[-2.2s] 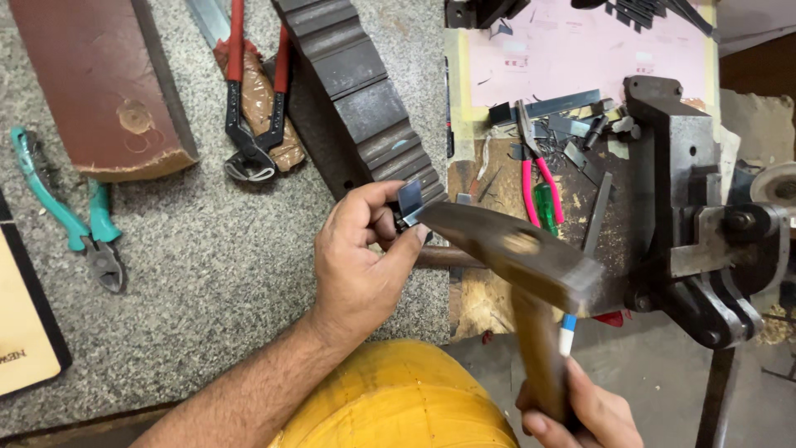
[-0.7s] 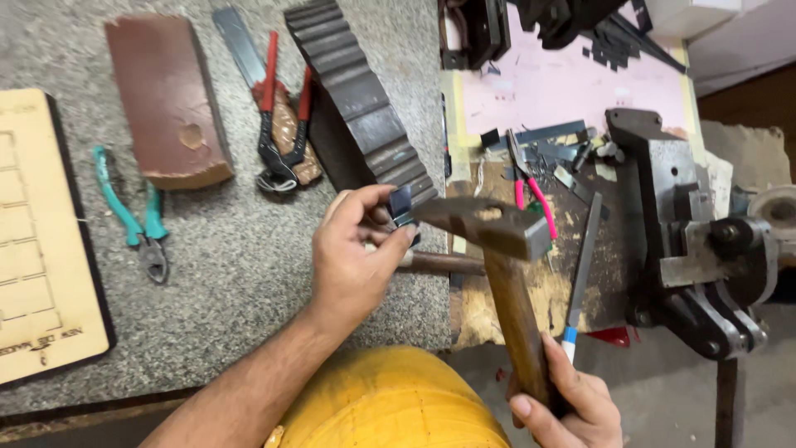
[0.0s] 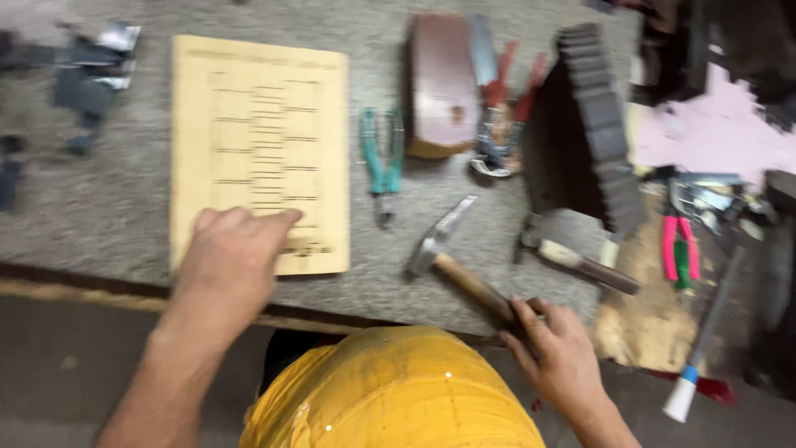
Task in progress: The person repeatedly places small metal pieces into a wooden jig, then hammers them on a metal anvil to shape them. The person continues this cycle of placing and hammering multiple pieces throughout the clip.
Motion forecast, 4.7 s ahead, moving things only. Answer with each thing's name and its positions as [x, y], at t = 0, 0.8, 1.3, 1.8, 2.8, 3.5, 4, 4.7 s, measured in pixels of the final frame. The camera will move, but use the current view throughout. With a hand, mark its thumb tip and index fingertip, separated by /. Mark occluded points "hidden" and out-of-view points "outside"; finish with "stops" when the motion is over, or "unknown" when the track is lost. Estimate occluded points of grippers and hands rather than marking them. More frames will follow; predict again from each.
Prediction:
large wooden-handled cross-peen hammer: [463, 277] [454, 258] stops
bent notched steel strip: [455, 230] [270, 243] [268, 237] [265, 238] [264, 236] [269, 242] [269, 244] [257, 136]
left hand: [276, 244]/[297, 217] [248, 253]/[240, 215] [241, 249]/[238, 210] [242, 249]/[240, 215] [241, 251]/[241, 215] [245, 250]/[246, 222] [242, 256]/[242, 224] [190, 253]/[174, 217]
right hand: [507, 336]/[516, 299] [306, 245]/[304, 236] [307, 241]/[304, 231] [304, 243]/[297, 230] [301, 239]/[294, 228] [311, 246]/[304, 216] [307, 249]/[301, 225] [281, 143]/[286, 135]

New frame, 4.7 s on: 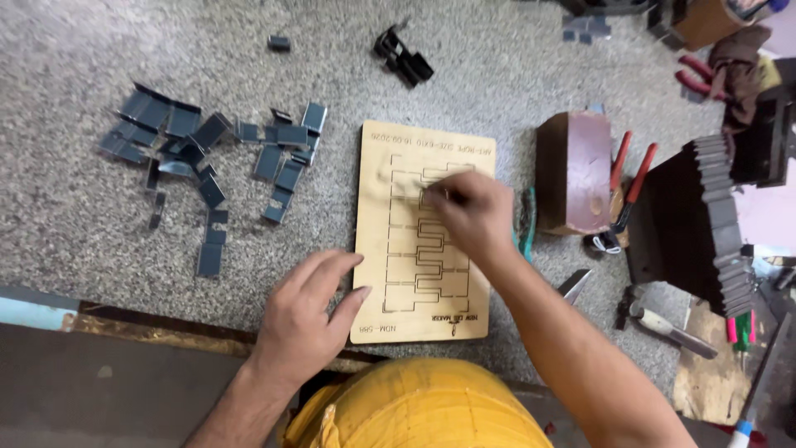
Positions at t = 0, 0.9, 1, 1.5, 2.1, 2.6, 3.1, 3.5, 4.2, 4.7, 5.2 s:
bent notched steel strip: [408, 185] [415, 61] [431, 62] hidden hidden hidden hidden hidden hidden hidden hidden
bent notched steel strip: [213, 243] [213, 243] [213, 243] [244, 241] [332, 275] [402, 302] [404, 298] [409, 295] [409, 296] stops
left hand: [369, 294]/[358, 260] [353, 321]/[344, 308] [355, 321]/[345, 308] [261, 263]/[218, 257] [391, 315]/[382, 302] [383, 326]/[372, 294] [389, 308]/[391, 270] [389, 302]/[396, 268] [394, 302]/[398, 267] [402, 314]/[399, 279] [395, 309]/[399, 276]
right hand: [429, 194]/[435, 187] [404, 85]/[426, 51] [420, 84]/[441, 51] [447, 213]/[457, 194] [410, 333]/[408, 300] [432, 306]/[432, 286] [432, 294]/[429, 281] [437, 292]/[435, 281] [424, 306]/[422, 277] [419, 311]/[424, 296] [423, 323]/[429, 284]

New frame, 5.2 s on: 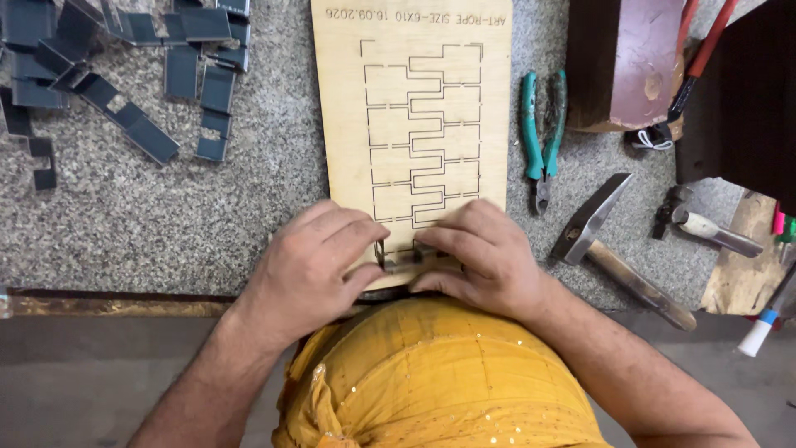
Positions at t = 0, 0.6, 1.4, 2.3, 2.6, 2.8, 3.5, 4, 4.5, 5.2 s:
large wooden-handled cross-peen hammer: [617, 268] [617, 268] [617, 268] [617, 268] [580, 282] [586, 283] [759, 316] [754, 297] [771, 309] [772, 308]
bent notched steel strip: [399, 259] [398, 255] [400, 251] [557, 302] [614, 237] [705, 188] [783, 215] [784, 200] stops
left hand: [381, 273]/[382, 236] [380, 271]/[379, 228] [379, 269]/[379, 227] [530, 341]/[547, 271] [608, 291]/[614, 211] [690, 244]/[710, 166] [773, 238]/outside [775, 234]/[789, 199] stops
right hand: [418, 287]/[422, 242] [427, 253]/[425, 237] [429, 252]/[427, 238] [598, 295]/[617, 282] [600, 323]/[627, 299] [619, 334]/[631, 313] [729, 383]/[770, 346] [737, 373]/outside [742, 373]/[783, 343] [748, 379]/outside

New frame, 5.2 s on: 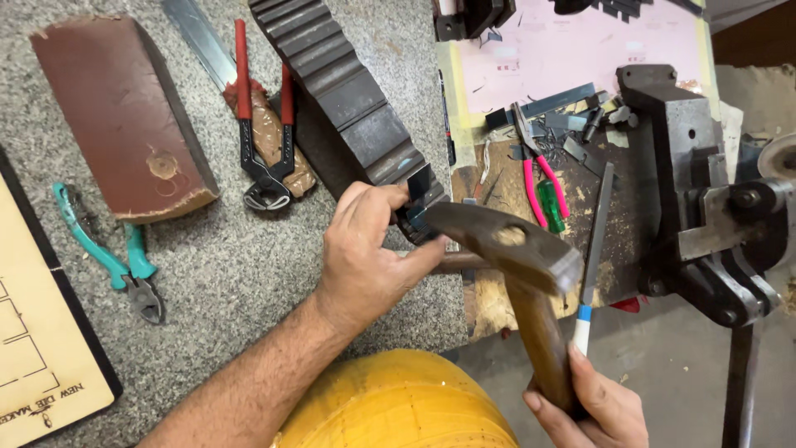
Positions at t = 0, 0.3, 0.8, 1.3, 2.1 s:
large wooden-handled cross-peen hammer: [529, 301] [498, 345] [284, 330] [282, 341] [282, 341]
bent notched steel strip: [420, 199] [320, 226] [63, 407] outside outside
left hand: [439, 239]/[408, 198] [343, 282]/[312, 206] outside/[82, 363] outside outside
right hand: [534, 394]/[575, 346] [510, 409]/[544, 375] [339, 378]/[323, 344] outside [30, 416]/outside

